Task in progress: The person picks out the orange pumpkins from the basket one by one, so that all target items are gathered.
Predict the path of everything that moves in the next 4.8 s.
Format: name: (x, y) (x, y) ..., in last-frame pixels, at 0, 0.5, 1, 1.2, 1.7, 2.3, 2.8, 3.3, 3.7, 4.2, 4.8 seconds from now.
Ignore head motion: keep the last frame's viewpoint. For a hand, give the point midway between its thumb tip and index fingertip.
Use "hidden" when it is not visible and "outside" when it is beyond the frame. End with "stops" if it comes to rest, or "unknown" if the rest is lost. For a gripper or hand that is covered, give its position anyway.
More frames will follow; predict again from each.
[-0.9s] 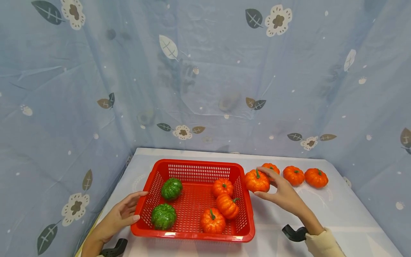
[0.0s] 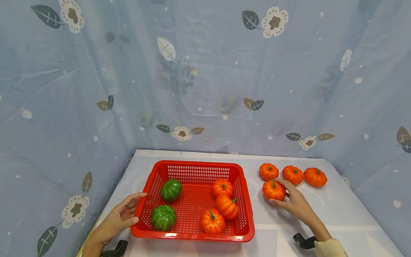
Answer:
small orange pumpkin: (227, 206) (227, 206) (227, 206) (227, 206) (227, 206) (227, 206) (227, 206) (226, 205) (221, 204) (212, 204) (207, 200)
right hand: (271, 191) (272, 191) (274, 190) (275, 185) (263, 175) (232, 183) (221, 201) (221, 207) (215, 208) (206, 207) (202, 203)

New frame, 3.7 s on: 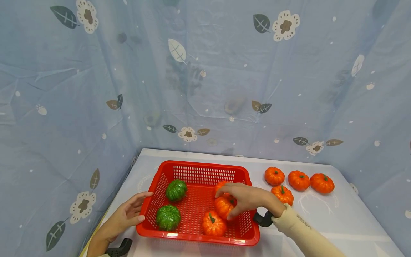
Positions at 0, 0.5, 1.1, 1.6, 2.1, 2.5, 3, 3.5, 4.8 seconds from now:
small orange pumpkin: (226, 206) (217, 206) (213, 202) (215, 194) (223, 188) (235, 185) (265, 183) (298, 188) (308, 200)
right hand: (220, 210) (211, 209) (207, 204) (209, 195) (217, 187) (229, 185) (260, 182) (293, 187) (307, 197)

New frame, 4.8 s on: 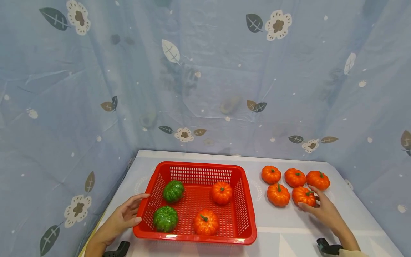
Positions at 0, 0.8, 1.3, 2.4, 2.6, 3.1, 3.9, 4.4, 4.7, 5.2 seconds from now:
small orange pumpkin: (222, 193) (222, 193) (222, 193) (222, 193) (220, 193) (215, 195) (211, 188) (219, 181) (226, 179) (239, 177)
right hand: (303, 194) (282, 172) (257, 170) (213, 189) (215, 193) (209, 197) (205, 189) (213, 182) (220, 179) (236, 177)

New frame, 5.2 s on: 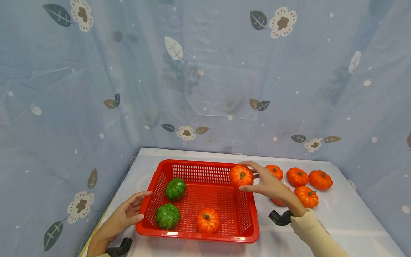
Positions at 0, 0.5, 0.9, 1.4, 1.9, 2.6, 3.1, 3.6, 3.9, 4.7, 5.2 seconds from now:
small orange pumpkin: (241, 176) (261, 177) (279, 180) (302, 184) (325, 188) (335, 197) (332, 200) stops
right hand: (238, 176) (258, 177) (276, 178) (300, 182) (325, 184) (336, 193) (333, 195) (327, 185) (306, 179) (259, 170) (228, 178)

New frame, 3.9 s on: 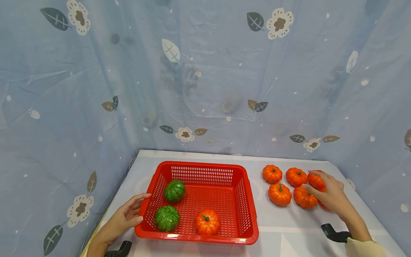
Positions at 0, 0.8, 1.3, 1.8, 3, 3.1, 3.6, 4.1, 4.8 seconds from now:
small orange pumpkin: (207, 223) (207, 223) (207, 223) (207, 223) (207, 223) (207, 222) (204, 214) (203, 203) (215, 193)
right hand: (305, 179) (258, 171) (227, 179) (205, 197) (204, 223) (204, 223) (199, 215) (198, 204) (212, 194)

